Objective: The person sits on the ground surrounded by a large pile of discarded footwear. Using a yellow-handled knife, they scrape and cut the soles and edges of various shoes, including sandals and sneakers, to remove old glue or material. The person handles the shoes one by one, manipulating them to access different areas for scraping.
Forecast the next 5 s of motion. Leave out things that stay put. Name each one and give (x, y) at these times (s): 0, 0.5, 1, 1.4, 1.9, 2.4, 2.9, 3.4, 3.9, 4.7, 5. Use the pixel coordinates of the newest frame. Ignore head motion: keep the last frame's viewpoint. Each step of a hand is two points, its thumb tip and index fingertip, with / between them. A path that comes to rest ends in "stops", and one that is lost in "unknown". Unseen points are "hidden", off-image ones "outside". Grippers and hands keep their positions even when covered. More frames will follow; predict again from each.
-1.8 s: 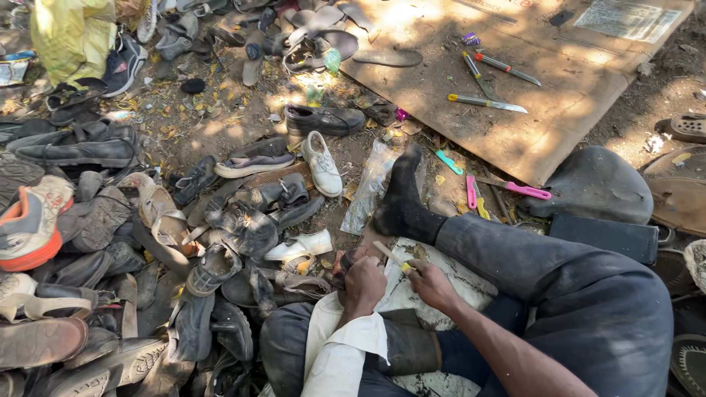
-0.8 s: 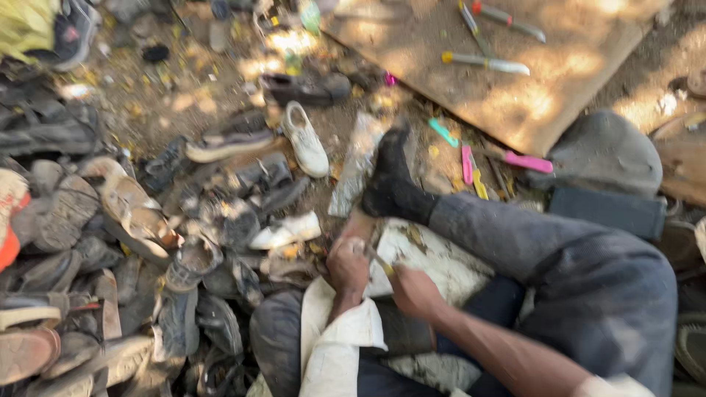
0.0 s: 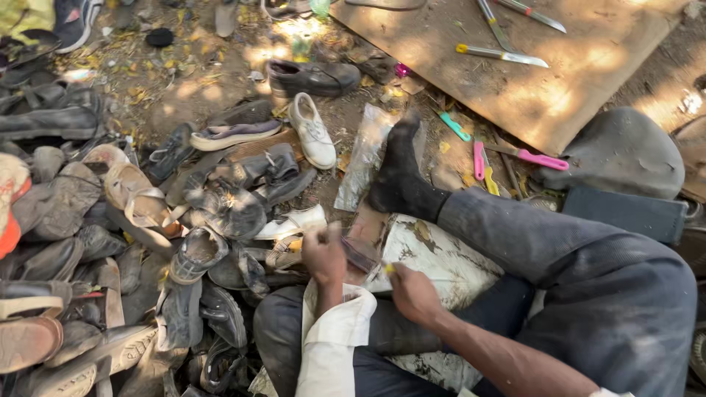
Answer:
yellow-handled knife: (381, 264) (349, 236) (336, 234) (369, 245) (361, 262) (363, 273) (372, 273) (357, 270) (383, 258) (389, 243) (376, 247)
reddish-brown shoe sole: (363, 237) (358, 230) (358, 229) (359, 242) (354, 240) (350, 241) (346, 252) (353, 251) (354, 254) (361, 236) (363, 235)
dark brown shoe upper scrap: (353, 254) (348, 254) (342, 255) (338, 256) (339, 255) (333, 266) (311, 270) (317, 266) hidden hidden hidden
left hand: (336, 225)/(332, 232) (339, 239)/(334, 239) (333, 237)/(333, 239) (331, 236)/(331, 235) (321, 240)/(330, 242) (308, 244)/(312, 241) (296, 251)/(304, 265) (323, 252)/(318, 258) (338, 270)/(333, 264) (357, 239)/(354, 241) (358, 251)/(354, 251)
right hand: (390, 273)/(389, 265) (362, 250)/(354, 232) (352, 250)/(352, 249) (378, 256)/(374, 249) (373, 273)/(367, 256) (379, 296)/(370, 273) (380, 283)/(374, 262) (371, 290)/(367, 270) (391, 274)/(389, 253) (395, 260)/(395, 240) (390, 261)/(383, 246)

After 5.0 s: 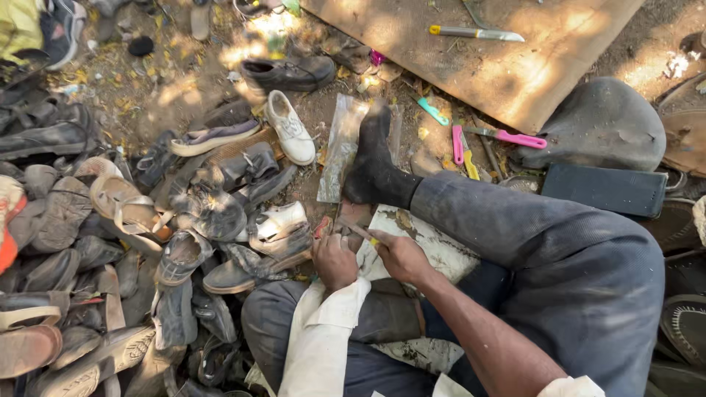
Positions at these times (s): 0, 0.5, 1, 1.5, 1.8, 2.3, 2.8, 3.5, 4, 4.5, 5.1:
yellow-handled knife: (365, 235) (347, 228) (359, 244) (357, 254) (357, 240) (354, 248) (359, 259) (350, 268) (360, 263) (363, 237) (356, 228)
reddish-brown shoe sole: (351, 224) (352, 221) (351, 227) (347, 235) (341, 234) (346, 234) (346, 233) (334, 241) (344, 234) (353, 226) (350, 219)
dark brown shoe upper scrap: hidden hidden hidden hidden (321, 247) (342, 269) (338, 274) (318, 266) hidden hidden hidden
left hand: (346, 240)/(343, 240) (345, 238)/(344, 239) (337, 244)/(335, 239) (337, 249)/(331, 243) (315, 244)/(320, 239) (328, 252)/(337, 255) (311, 255)/(318, 260) (323, 261)/(325, 262) (338, 257)/(329, 257) (352, 235)/(348, 236) (354, 236)/(344, 244)
right hand: (379, 248)/(372, 233) (363, 244)/(355, 228) (377, 264)/(365, 243) (379, 271)/(362, 253) (370, 252)/(365, 238) (367, 259)/(359, 244) (372, 271)/(361, 251) (360, 276)/(352, 259) (371, 275)/(359, 260) (373, 253)/(372, 249) (368, 239)/(363, 224)

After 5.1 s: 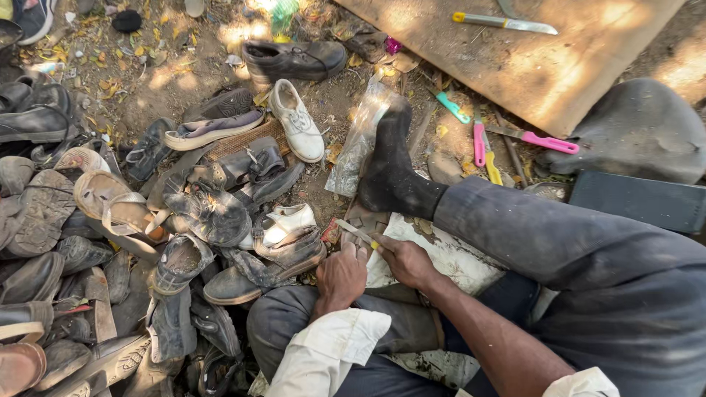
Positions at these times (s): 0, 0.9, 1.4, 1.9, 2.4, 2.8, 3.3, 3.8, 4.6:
yellow-handled knife: (365, 238) (369, 256) (367, 277) (495, 246) (435, 262) (452, 279) (433, 233) (467, 231) (537, 226)
reddish-brown shoe sole: (359, 228) (363, 240) (361, 246) (361, 246) (364, 239) (364, 249) (393, 279) hidden hidden
dark brown shoe upper scrap: hidden (355, 261) (305, 277) (155, 9) hidden hidden hidden hidden hidden
left hand: (364, 248)/(353, 256) (355, 264)/(350, 268) (314, 286)/(320, 297) (305, 77)/(224, 29) (355, 254)/(334, 251) (351, 263)/(355, 272) (402, 319)/(420, 330) (257, 275)/(248, 277) (230, 102)/(230, 106)
right hand: (378, 251)/(373, 234) (387, 276)/(374, 253) (390, 292)/(375, 275) (502, 272)/(501, 245) (450, 282)/(443, 258) (452, 291)/(454, 272) (424, 273)/(426, 273) (407, 189)/(404, 192) (508, 251)/(510, 263)

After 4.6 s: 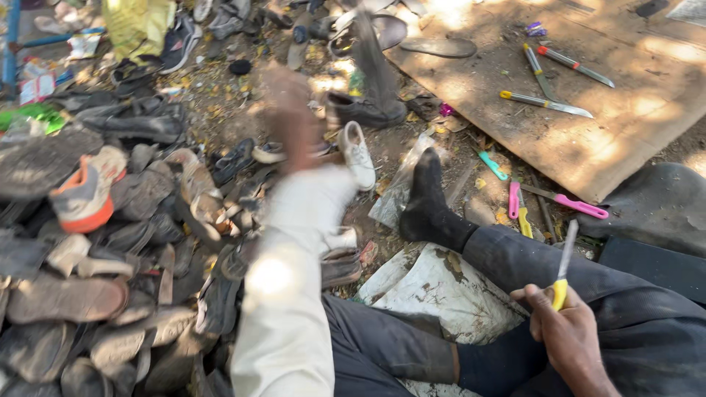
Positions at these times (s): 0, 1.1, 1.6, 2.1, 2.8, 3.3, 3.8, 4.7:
yellow-handled knife: (564, 270) (518, 287) (505, 316) (467, 322) (420, 269) (413, 273) (406, 298) (449, 285)
grey shoe with tan sole: (334, 269) (386, 265) (377, 263) (395, 260) (396, 246) (400, 248) (400, 250) (435, 255)
left hand: (321, 109)/(319, 114) (390, 322)/(398, 306) (399, 271)/(391, 263) (399, 272)/(395, 266) (400, 268)/(394, 268) (401, 265)/(394, 263) (401, 264)/(396, 265) (451, 275)/(437, 280)
right hand: (532, 289)/(531, 302) (512, 304)/(506, 323) (499, 331)/(502, 346) (478, 334)/(483, 330) (430, 283)/(427, 274) (416, 278)/(421, 287) (412, 309)/(414, 314) (453, 305)/(459, 309)

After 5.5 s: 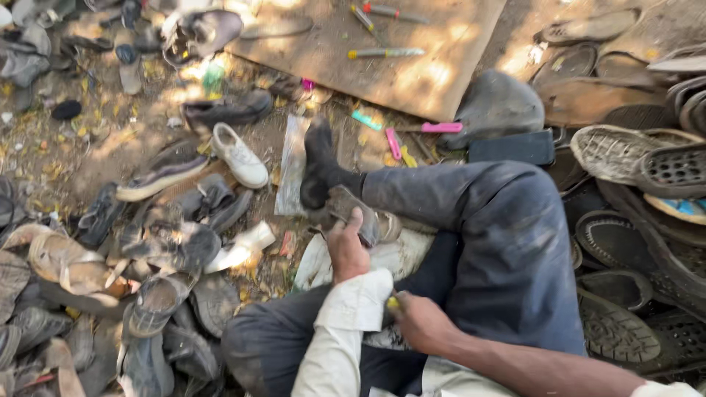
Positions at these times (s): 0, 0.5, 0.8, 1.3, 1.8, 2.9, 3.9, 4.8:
yellow-handled knife: (392, 301) (379, 248) (384, 261) (377, 252) (342, 239) (330, 273) (344, 247) (374, 307)
grey shoe with tan sole: (359, 218) (358, 218) (362, 222) (329, 239) (300, 243) (308, 243) (315, 233) (326, 244)
left hand: (355, 209)/(363, 206) (355, 212)/(361, 219) (367, 242)/(362, 225) (353, 251)/(354, 252) (319, 232)/(315, 235) (306, 243)/(293, 246) (342, 260)/(332, 258) (329, 245)/(333, 242)
right hand: (395, 307)/(400, 306) (379, 257)/(383, 253) (385, 278)/(392, 277) (375, 259)/(379, 257) (346, 251)/(352, 251) (336, 284)/(341, 279) (346, 252)/(347, 249) (380, 315)/(383, 309)

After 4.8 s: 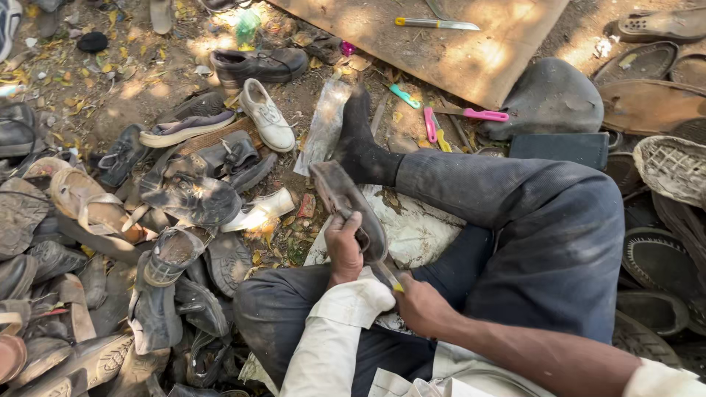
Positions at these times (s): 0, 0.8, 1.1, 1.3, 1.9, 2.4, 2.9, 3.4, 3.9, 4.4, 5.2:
yellow-handled knife: (393, 281) (345, 205) (356, 227) (364, 243) (414, 221) (372, 232) (394, 203) (380, 202) (380, 206) (398, 201) (400, 205)
grey shoe upper: hidden (308, 220) (309, 225) (310, 241) (290, 222) (301, 203) (163, 9) (127, 7) (91, 6) stops
clear plastic bag: (323, 127) (323, 127) (323, 127) (323, 127) (323, 127) (323, 127) (323, 127) (323, 127) (326, 112) (286, 92) (109, 26)
left hand: (355, 214)/(359, 211) (318, 224)/(325, 228) (330, 249)/(330, 237) (330, 254)/(335, 260) (321, 228)/(311, 241) (329, 216)/(314, 217) (245, 117)/(233, 104) (314, 138)/(295, 135) (317, 134)/(316, 136) (248, 104)/(244, 111) (311, 145)/(297, 141)
right hand: (397, 290)/(401, 284) (355, 217)/(344, 202) (369, 249)/(368, 246) (383, 250)/(363, 241) (431, 235)/(412, 221) (383, 235)/(373, 224) (404, 211)/(395, 195) (392, 210)/(382, 195) (398, 217)/(384, 200) (412, 216)/(400, 198) (401, 216)/(403, 210)

